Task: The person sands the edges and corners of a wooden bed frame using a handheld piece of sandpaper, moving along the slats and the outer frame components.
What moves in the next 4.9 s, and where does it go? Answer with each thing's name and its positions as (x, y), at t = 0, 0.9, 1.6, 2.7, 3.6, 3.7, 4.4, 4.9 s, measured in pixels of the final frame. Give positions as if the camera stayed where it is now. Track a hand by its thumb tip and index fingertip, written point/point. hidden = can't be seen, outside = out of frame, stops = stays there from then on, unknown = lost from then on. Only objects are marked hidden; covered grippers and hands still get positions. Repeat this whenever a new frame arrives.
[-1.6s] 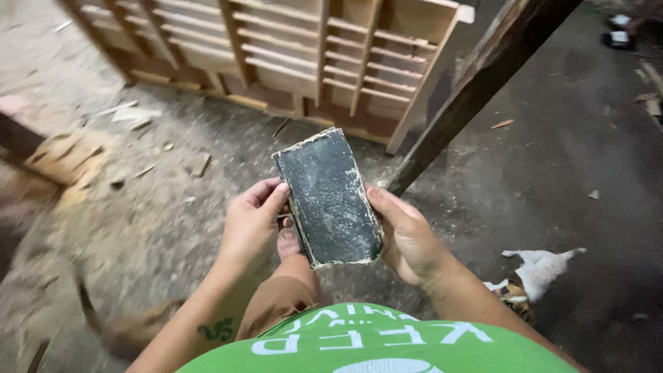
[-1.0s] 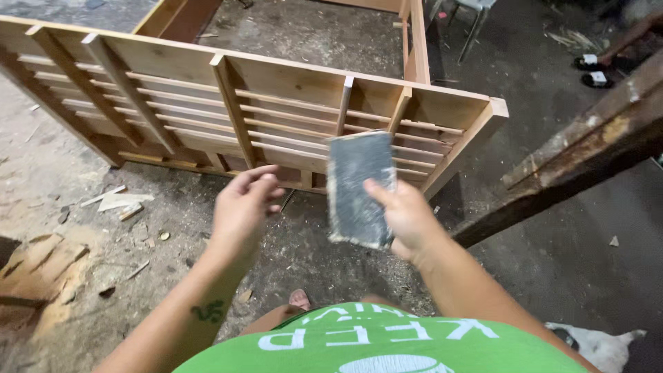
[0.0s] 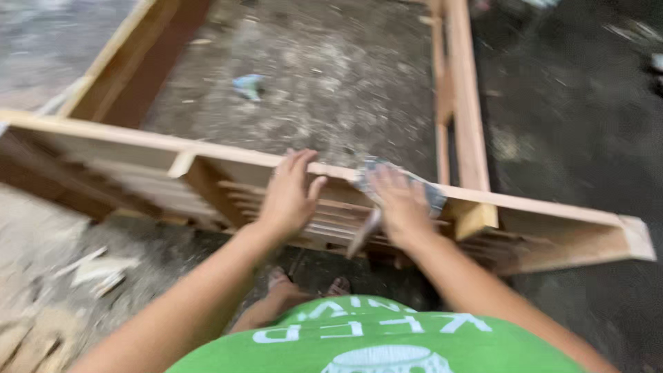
dark folded sandpaper sheet: (400, 190) (383, 202) (545, 217) (484, 214) (319, 180) (408, 209) (363, 205) (359, 199)
left hand: (321, 182)/(311, 155) (317, 202)/(313, 182) (321, 188)/(310, 180) (323, 193)/(320, 161) (230, 149)/(209, 125) (225, 148)/(199, 119) stops
right hand: (392, 208)/(373, 176) (383, 220)/(369, 188) (542, 218)/(535, 223) (473, 210)/(488, 231) (340, 184)/(346, 203) (406, 205)/(416, 221) (357, 201)/(369, 221) (352, 197)/(366, 220)

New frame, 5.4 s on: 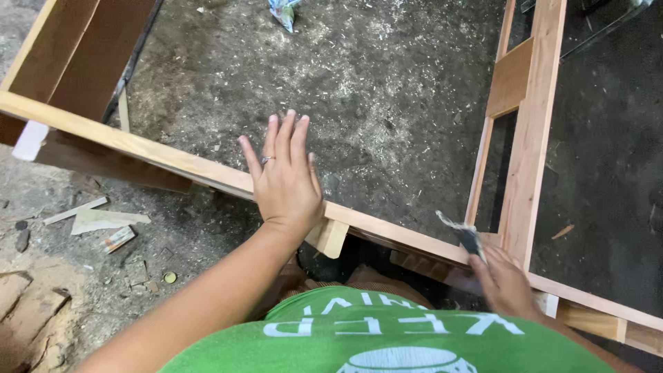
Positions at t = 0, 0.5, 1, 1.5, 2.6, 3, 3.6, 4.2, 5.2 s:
dark folded sandpaper sheet: (468, 240) (484, 251) (494, 258) (331, 222) (146, 174) outside outside outside outside
left hand: (311, 157)/(303, 117) (305, 149)/(291, 121) (303, 134)/(291, 132) (173, 142)/(158, 119) outside outside outside outside outside
right hand: (466, 256)/(472, 256) (471, 270)/(454, 234) (495, 266)/(486, 234) (344, 238)/(328, 206) (165, 195)/(138, 151) outside outside outside outside

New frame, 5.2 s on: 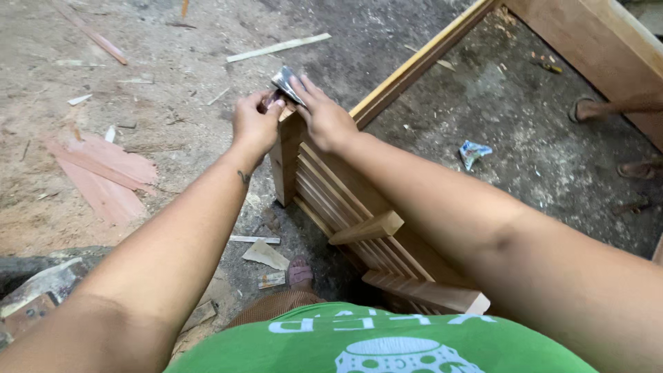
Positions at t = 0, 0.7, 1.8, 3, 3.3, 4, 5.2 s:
dark folded sandpaper sheet: (291, 88) (250, 166) (258, 97) (264, 110) (266, 115) (265, 128) (259, 118)
left hand: (280, 104)/(275, 95) (239, 154)/(251, 151) (251, 114)/(259, 106) (259, 120)/(253, 112) (255, 114)/(259, 99) (255, 132)/(262, 125) (263, 138)/(275, 139)
right hand: (307, 112)/(292, 79) (283, 151)/(295, 131) (304, 144)/(333, 123) (304, 147)/(336, 124) (305, 147)/(336, 123) (311, 149)/(339, 123) (310, 153)/(334, 122)

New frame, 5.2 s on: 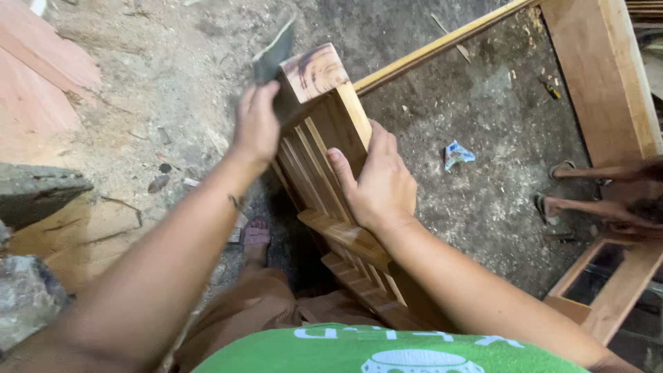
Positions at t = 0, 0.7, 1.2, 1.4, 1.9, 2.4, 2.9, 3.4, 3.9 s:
dark folded sandpaper sheet: (271, 62) (277, 35) (261, 34) (259, 34) (323, 49) (340, 65) (309, 71) (289, 79) (321, 19)
left hand: (269, 92)/(281, 96) (259, 57)/(279, 51) (246, 35)/(261, 43) (248, 33)/(263, 36) (311, 69)/(319, 43) (323, 88)/(334, 42) (319, 105)/(336, 59) (289, 110)/(293, 71) (315, 41)/(314, 15)
right hand: (332, 151)/(372, 120) (325, 140)/(370, 119) (332, 133)/(377, 115) (330, 135)/(380, 109) (337, 146)/(371, 123) (336, 149)/(371, 129) (339, 143)/(374, 126) (342, 138)/(379, 128) (332, 133)/(371, 121)

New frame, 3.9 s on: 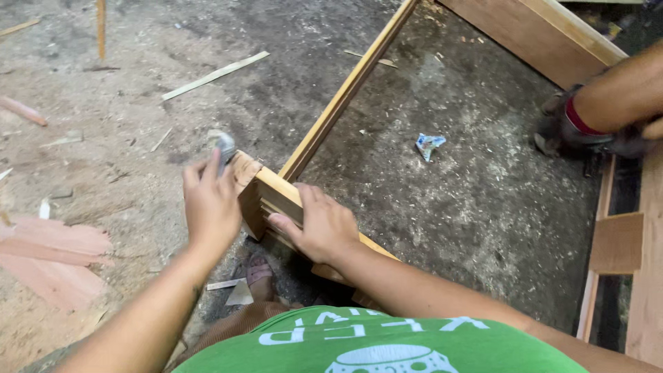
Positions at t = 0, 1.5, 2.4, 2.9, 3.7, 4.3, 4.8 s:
dark folded sandpaper sheet: (222, 153) (249, 155) (230, 162) (202, 184) (233, 168) (225, 195) (222, 173)
left hand: (226, 170)/(217, 153) (248, 174)/(241, 146) (228, 178)/(229, 151) (207, 206)/(200, 174) (246, 176)/(241, 149) (253, 216)/(251, 178) (252, 186)/(245, 154)
right hand: (273, 219)/(301, 187) (280, 209)/(300, 202) (278, 209)/(300, 203) (278, 207)/(296, 200) (280, 209)/(299, 203) (280, 210)/(300, 202) (280, 205)/(295, 201)

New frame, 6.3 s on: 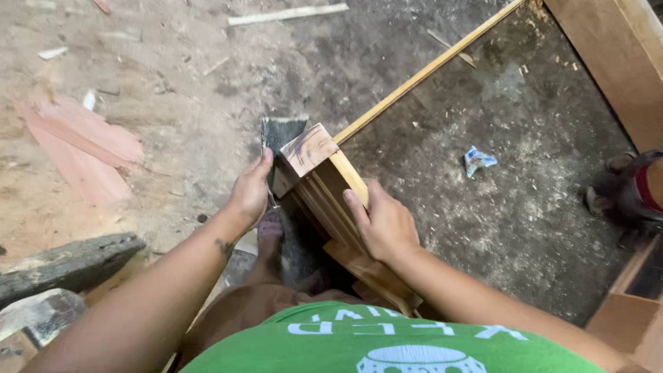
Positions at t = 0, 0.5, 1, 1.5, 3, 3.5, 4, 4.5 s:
dark folded sandpaper sheet: (278, 143) (281, 169) (288, 165) (281, 162) (297, 157) (288, 142) (238, 134) (227, 122)
left hand: (264, 150)/(282, 149) (273, 177)/(288, 182) (278, 175)/(295, 176) (274, 166)/(294, 174) (280, 177)/(298, 172) (269, 171)/(288, 156) (233, 164)/(254, 146) (215, 120)/(229, 113)
right hand: (346, 194)/(362, 191) (365, 208)/(370, 193) (373, 211)/(379, 195) (380, 209)/(380, 196) (387, 207)/(391, 195) (381, 199)/(385, 192) (327, 167)/(338, 164) (313, 144)/(324, 140)

